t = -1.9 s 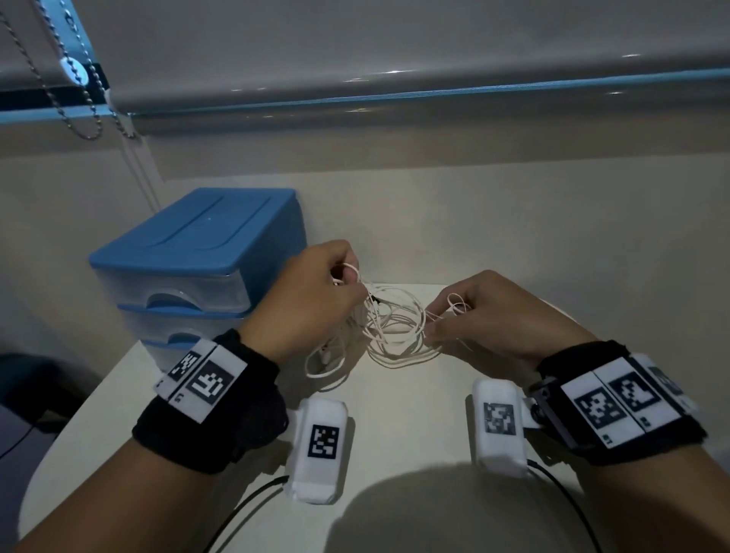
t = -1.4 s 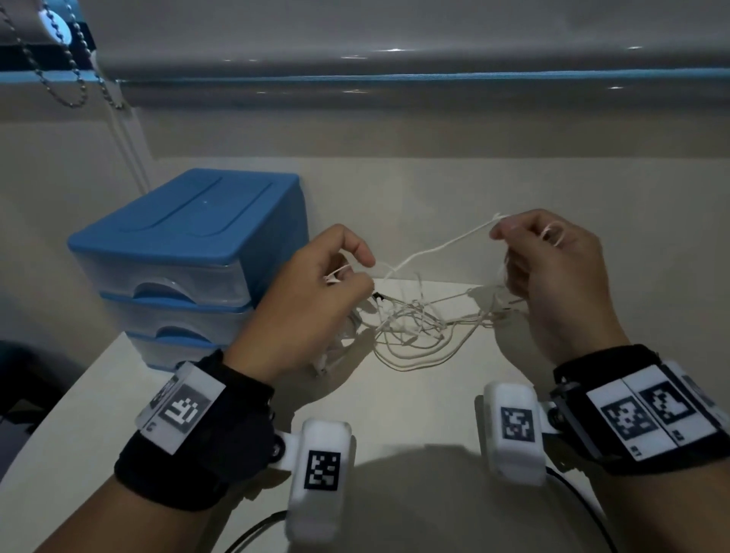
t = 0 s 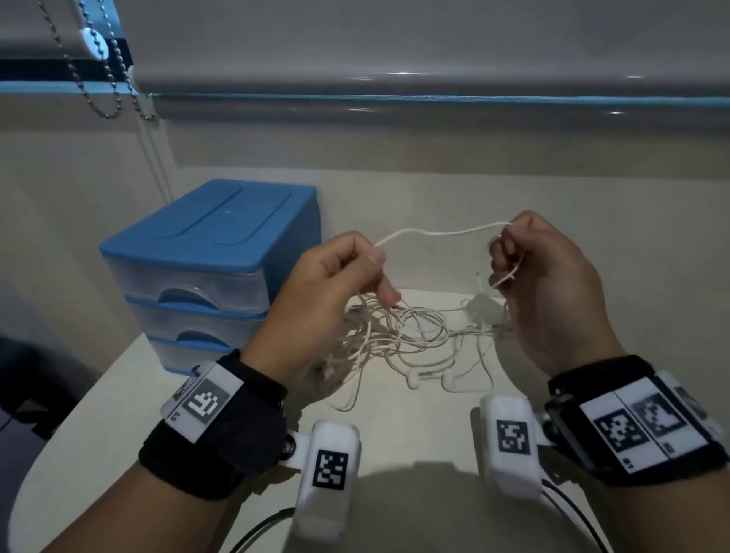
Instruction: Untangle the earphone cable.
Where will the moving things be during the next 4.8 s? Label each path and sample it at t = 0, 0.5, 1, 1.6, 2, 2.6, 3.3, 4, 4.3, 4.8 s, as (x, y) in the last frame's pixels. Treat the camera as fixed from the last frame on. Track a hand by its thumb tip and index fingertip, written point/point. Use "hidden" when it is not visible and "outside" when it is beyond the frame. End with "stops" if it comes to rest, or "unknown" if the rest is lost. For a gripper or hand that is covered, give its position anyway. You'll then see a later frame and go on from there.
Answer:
white wired earphones: (416, 257) (402, 284) (421, 266) (405, 295) (429, 272) (406, 319) (444, 314) (399, 335) (388, 302) (392, 201)
left hand: (375, 257)/(379, 288) (392, 278)/(403, 287) (385, 264)/(395, 292) (401, 283)/(413, 295) (388, 271)/(395, 294) (409, 296)/(416, 305) (407, 314)/(416, 309) (388, 366)/(387, 347) (396, 295)/(392, 297) (360, 143)/(384, 134)
right hand: (512, 235)/(521, 254) (471, 251)/(455, 220) (546, 228)/(533, 245) (439, 278)/(423, 272) (557, 225)/(539, 242) (415, 311)/(401, 319) (590, 228)/(584, 249) (463, 287)/(469, 316) (460, 324)/(463, 329) (468, 327)/(462, 326)

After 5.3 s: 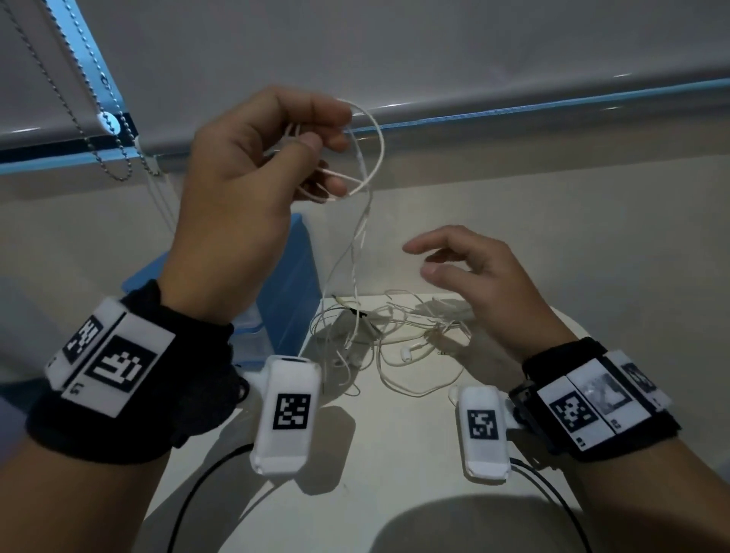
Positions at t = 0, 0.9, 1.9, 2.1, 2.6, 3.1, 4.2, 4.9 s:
white wired earphones: (356, 200) (387, 270) (419, 230) (406, 193) (404, 204) (407, 205) (431, 278) (393, 297)
left hand: (315, 144)/(343, 121) (343, 242)/(368, 220) (346, 252)/(354, 228) (341, 251)/(352, 230) (298, 166)/(314, 129) (290, 142)/(304, 100) (339, 240)/(365, 260) (352, 236)/(354, 204)
right hand: (422, 268)/(407, 250) (410, 283)/(407, 277) (553, 203)/(533, 214) (516, 185)/(490, 203) (478, 98)/(447, 120) (488, 36)/(454, 55) (453, 122)/(437, 133) (449, 272)/(463, 297)

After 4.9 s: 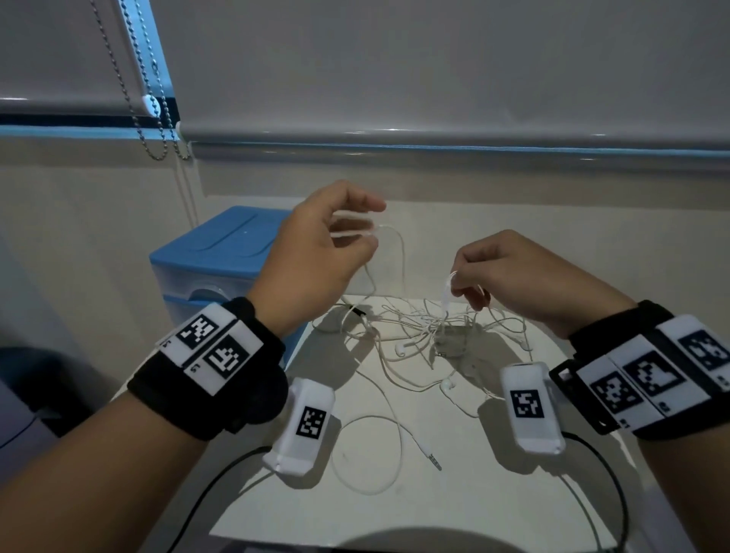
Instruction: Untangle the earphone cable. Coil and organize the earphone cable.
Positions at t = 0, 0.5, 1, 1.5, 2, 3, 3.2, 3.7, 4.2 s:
white wired earphones: (405, 296) (441, 302) (415, 284) (427, 264) (416, 275) (421, 255) (432, 224) (420, 148) (415, 222)
left hand: (376, 239)/(382, 212) (396, 460)/(404, 426) (394, 370)/(391, 369) (391, 335)/(393, 343) (443, 257)/(421, 264) (386, 249)/(406, 260) (409, 231)/(415, 258) (366, 170)/(380, 201) (397, 189)/(421, 212)
right hand: (454, 280)/(465, 303) (453, 232)/(459, 259) (450, 212)/(440, 223) (469, 171)/(471, 153) (433, 235)/(421, 225) (497, 227)/(500, 247) (474, 221)/(470, 244) (554, 84)/(545, 108) (448, 296)/(410, 251)

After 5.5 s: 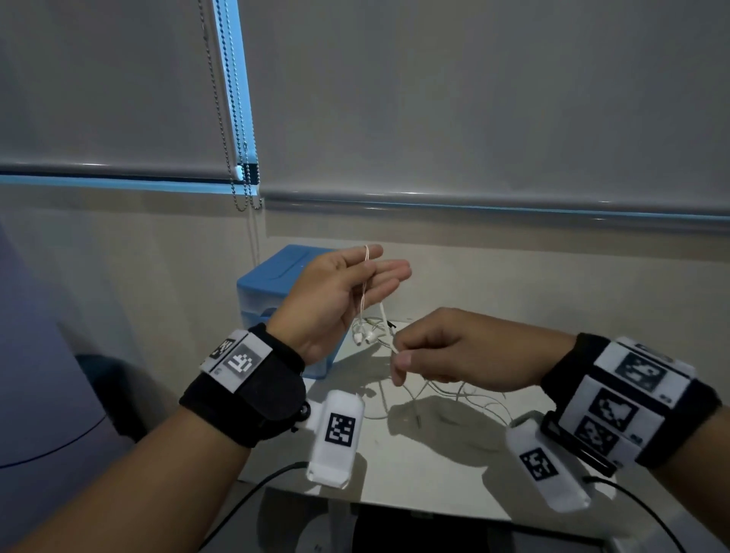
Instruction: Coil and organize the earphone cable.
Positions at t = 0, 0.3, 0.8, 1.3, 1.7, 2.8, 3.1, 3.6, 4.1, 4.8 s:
white wired earphones: (374, 314) (400, 303) (385, 284) (404, 275) (366, 269) (409, 276) (380, 259) (395, 286) (375, 289) (403, 296)
left hand: (374, 264)/(384, 249) (400, 277)/(426, 285) (388, 235)/(405, 230) (392, 263)/(424, 282) (360, 221)/(369, 203) (394, 265)/(419, 282) (375, 223)/(413, 224) (392, 265)/(414, 289) (384, 249)/(413, 262) (405, 274)/(418, 306)
right hand: (398, 357)/(408, 383) (418, 267)/(436, 292) (417, 301)/(427, 331) (439, 229)/(443, 253) (389, 318)/(399, 348) (432, 238)/(436, 265) (427, 274)/(432, 304) (417, 266)/(425, 295) (437, 294)/(433, 317) (419, 285)/(418, 293)

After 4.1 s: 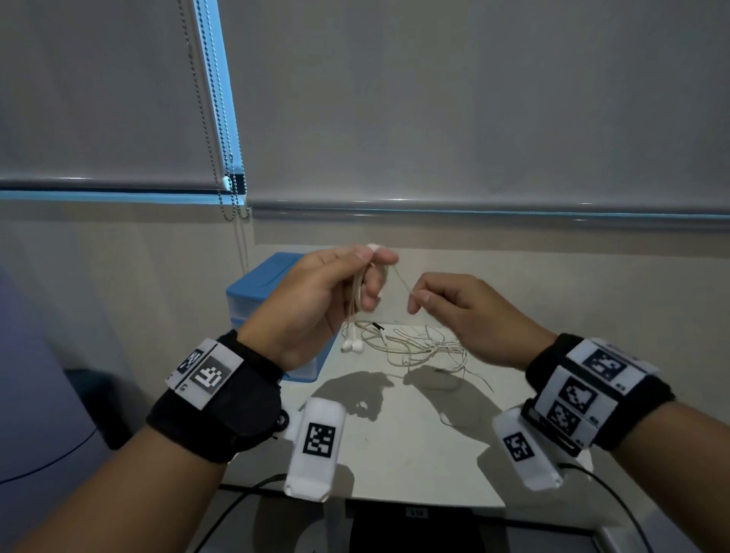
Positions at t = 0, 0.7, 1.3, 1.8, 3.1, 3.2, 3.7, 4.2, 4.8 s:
white wired earphones: (359, 291) (385, 296) (381, 295) (379, 308) (390, 323) (389, 325) (375, 322) (377, 337) (367, 395)
left hand: (366, 252)/(394, 264) (387, 276)/(399, 306) (382, 266)/(398, 293) (386, 274)/(399, 293) (390, 306)/(402, 290) (395, 309)/(407, 291) (381, 313)/(395, 284) (372, 334)/(368, 334) (352, 377)/(356, 383)
right hand: (418, 294)/(415, 316) (400, 286)/(400, 293) (395, 284)/(381, 272) (390, 289)/(384, 288) (423, 341)/(400, 311) (422, 346)/(403, 320) (387, 327)/(386, 329) (388, 339)/(388, 343) (387, 402)/(377, 403)

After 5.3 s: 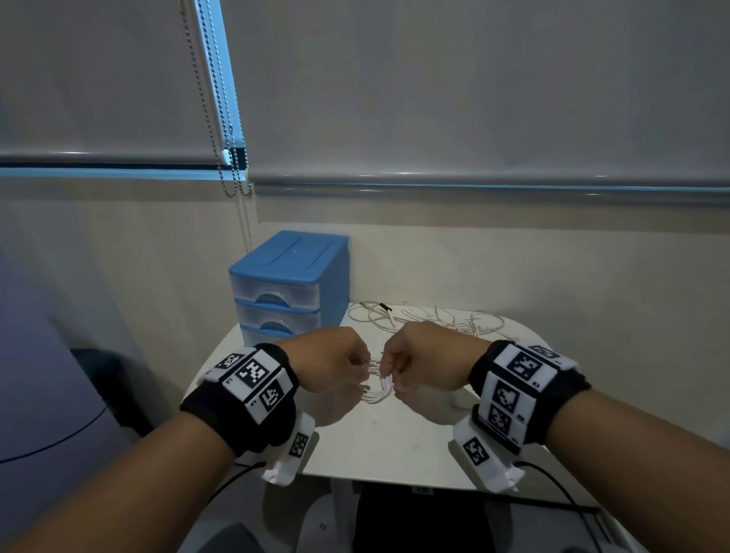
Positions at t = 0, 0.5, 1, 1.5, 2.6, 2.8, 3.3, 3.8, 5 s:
white wired earphones: (454, 323) (454, 323) (467, 347) (477, 341) (448, 309) (436, 308) (464, 263) (458, 286) (458, 239)
left hand: (366, 370)/(359, 377) (367, 359)/(366, 348) (443, 386)/(437, 384) (447, 376)/(446, 377) (443, 226)/(440, 248) (425, 217)/(418, 239) (445, 226)/(457, 250) (452, 214)/(467, 233) (446, 201)/(460, 226)
right hand: (404, 384)/(385, 378) (429, 362)/(414, 358) (504, 400)/(496, 403) (498, 315)/(508, 321) (435, 306)/(426, 283) (448, 283)/(448, 302) (488, 153)/(485, 176) (471, 248)/(476, 265) (489, 204)/(490, 222)

